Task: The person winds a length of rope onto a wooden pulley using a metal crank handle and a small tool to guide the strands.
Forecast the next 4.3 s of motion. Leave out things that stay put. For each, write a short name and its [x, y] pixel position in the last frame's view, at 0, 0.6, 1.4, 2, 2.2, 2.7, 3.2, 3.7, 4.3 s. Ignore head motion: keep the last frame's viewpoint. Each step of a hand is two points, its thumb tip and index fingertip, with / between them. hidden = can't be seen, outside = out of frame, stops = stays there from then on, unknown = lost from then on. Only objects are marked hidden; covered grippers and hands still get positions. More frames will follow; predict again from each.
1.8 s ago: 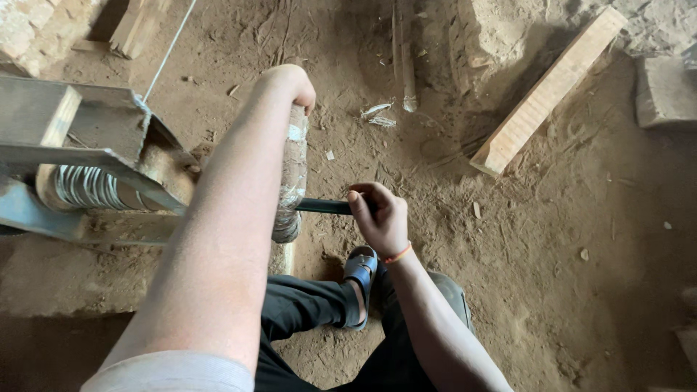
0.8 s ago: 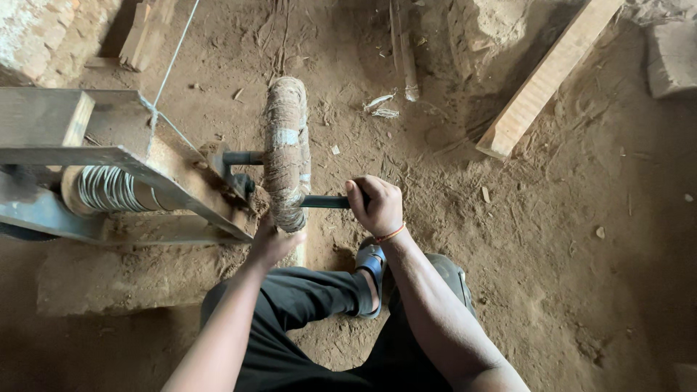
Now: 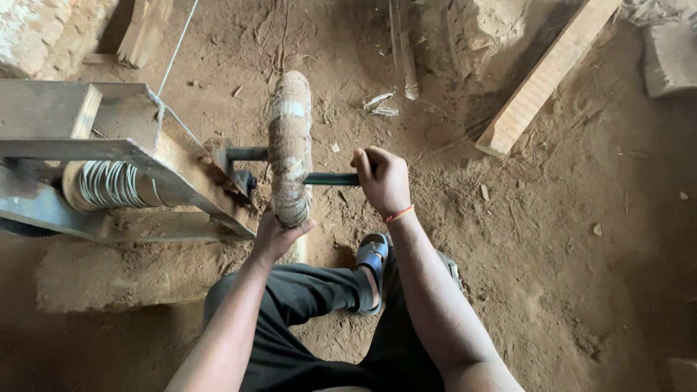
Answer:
left hand: [314, 223]/[303, 206] [309, 216]/[299, 205] [273, 216]/[292, 180] [272, 210]/[287, 182] [271, 211]/[287, 183] [271, 193]/[300, 187] [279, 210]/[283, 184] [279, 204]/[296, 195] [283, 216]/[296, 194]
right hand: [357, 150]/[357, 162] [357, 129]/[356, 143] [352, 127]/[353, 139] [328, 125]/[338, 131] [314, 127]/[335, 140] [315, 104]/[340, 117] [318, 99]/[343, 113] [316, 85]/[341, 99] [319, 71]/[343, 86]

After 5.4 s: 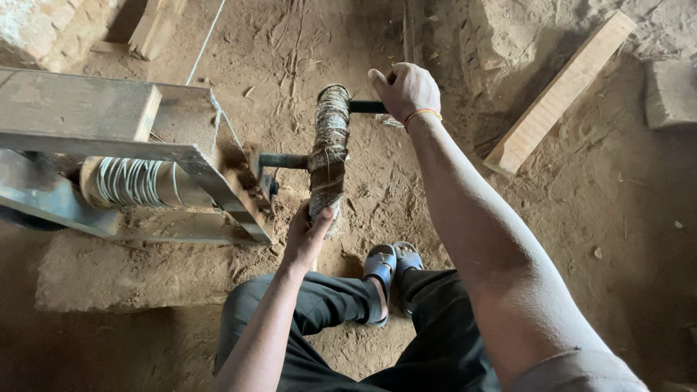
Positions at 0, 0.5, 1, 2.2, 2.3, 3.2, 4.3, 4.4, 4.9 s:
left hand: [328, 215]/[327, 211] [333, 230]/[329, 202] [336, 217]/[332, 206] [336, 221]/[334, 207] [337, 217]/[335, 207] [336, 222]/[333, 202] [344, 232]/[333, 207] [346, 230]/[333, 206] [321, 238]/[319, 192]
right hand: [372, 74]/[392, 90] [371, 72]/[391, 87] [371, 69]/[391, 86] [360, 102]/[378, 98] [360, 100]/[376, 96] [361, 101]/[374, 104] [358, 105]/[371, 111] stops

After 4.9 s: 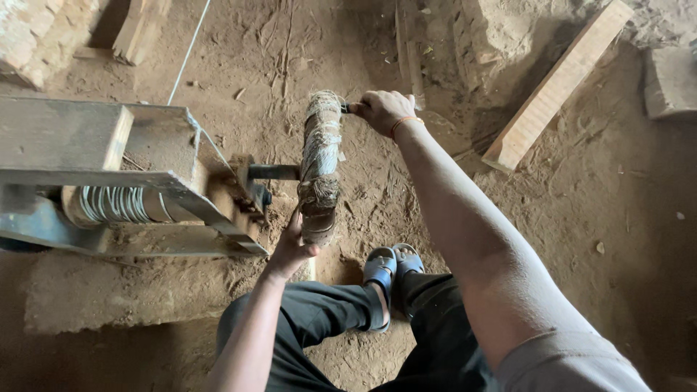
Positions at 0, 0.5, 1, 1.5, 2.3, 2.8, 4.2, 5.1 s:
left hand: [314, 250]/[312, 199] [315, 227]/[328, 211] [314, 213]/[325, 211] [334, 203]/[282, 162] [331, 148]/[315, 94] [342, 141]/[321, 98] [329, 113]/[322, 103] [336, 116]/[322, 110]
right hand: [350, 106]/[365, 111] [349, 108]/[363, 113] [350, 115]/[361, 121] [348, 117]/[360, 122] [351, 137]/[361, 117] [354, 148]/[363, 123] [347, 167]/[358, 145] [347, 177]/[357, 158]

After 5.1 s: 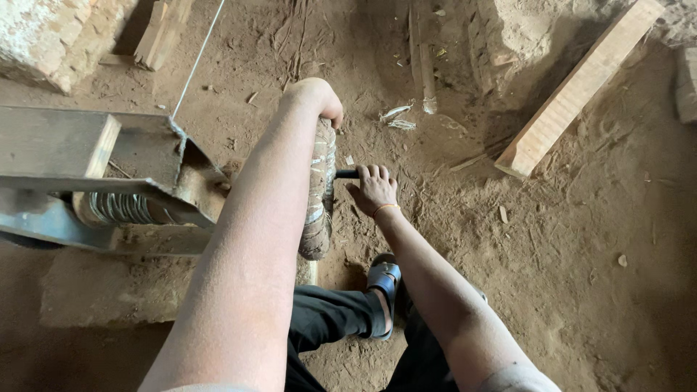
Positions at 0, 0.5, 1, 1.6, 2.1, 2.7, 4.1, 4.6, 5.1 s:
left hand: [332, 129]/[320, 123] [332, 126]/[323, 121] [332, 123]/[319, 124] [329, 183]/[299, 123] [317, 163]/[302, 103] [314, 146]/[301, 95] [316, 124]/[311, 121] [321, 112]/[311, 98] [317, 167]/[296, 113]
right hand: [347, 187]/[358, 168] [347, 192]/[357, 175] [347, 194]/[356, 180] [344, 200]/[355, 181] [346, 208]/[357, 189] [344, 216]/[355, 198] [336, 226]/[358, 223] [335, 226]/[359, 229] [330, 224]/[354, 226]

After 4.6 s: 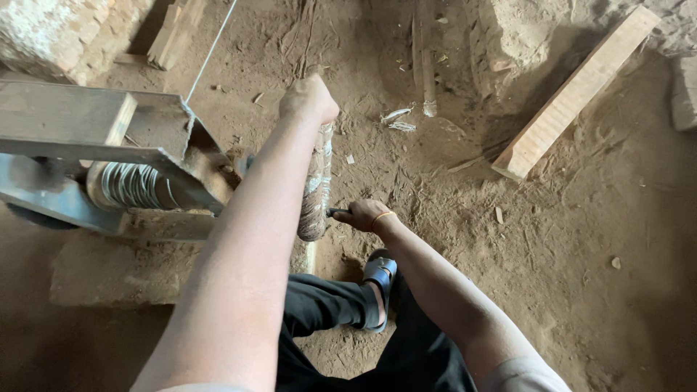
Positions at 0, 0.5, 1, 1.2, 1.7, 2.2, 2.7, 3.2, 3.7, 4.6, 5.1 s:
left hand: [322, 106]/[314, 93] [317, 155]/[300, 104] [317, 144]/[302, 98] [317, 133]/[301, 96] [319, 122]/[306, 97] [318, 122]/[307, 106] [314, 119]/[312, 115] [318, 121]/[313, 115] [333, 93]/[327, 76] [314, 141]/[299, 93] [315, 122]/[306, 89]
right hand: [334, 217]/[357, 222] [330, 215]/[352, 219] [330, 224]/[353, 227] [331, 226]/[355, 230] [331, 232]/[353, 236] [330, 236]/[352, 236] [329, 238]/[351, 238] [329, 238]/[351, 241] [327, 240]/[350, 243] [335, 241]/[350, 236] [338, 231]/[343, 221]

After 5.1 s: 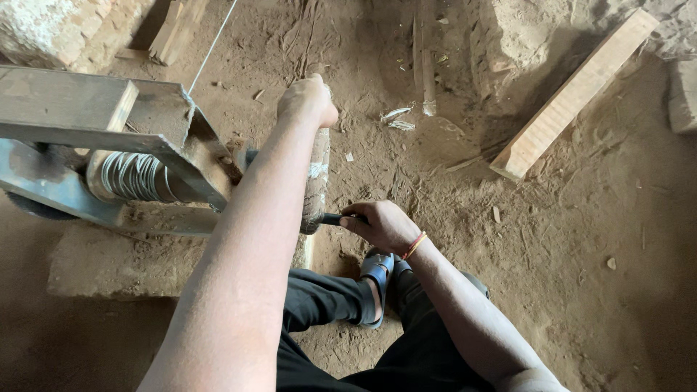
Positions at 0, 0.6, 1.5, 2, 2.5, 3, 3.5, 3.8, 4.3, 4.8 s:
left hand: [319, 115]/[310, 82] [323, 113]/[313, 87] [333, 114]/[324, 111] [336, 113]/[330, 119] [343, 99]/[329, 93] [329, 140]/[302, 83] [326, 134]/[307, 80] [329, 126]/[311, 83] [331, 119]/[314, 81] [332, 119]/[314, 79]
right hand: [341, 223]/[345, 214] [372, 183]/[361, 192] [307, 237]/[301, 208] [310, 238]/[305, 207] [302, 228]/[307, 210] [295, 230]/[295, 205] [294, 220]/[303, 187] [296, 208]/[301, 199] [305, 221]/[315, 192] [313, 244]/[317, 187]

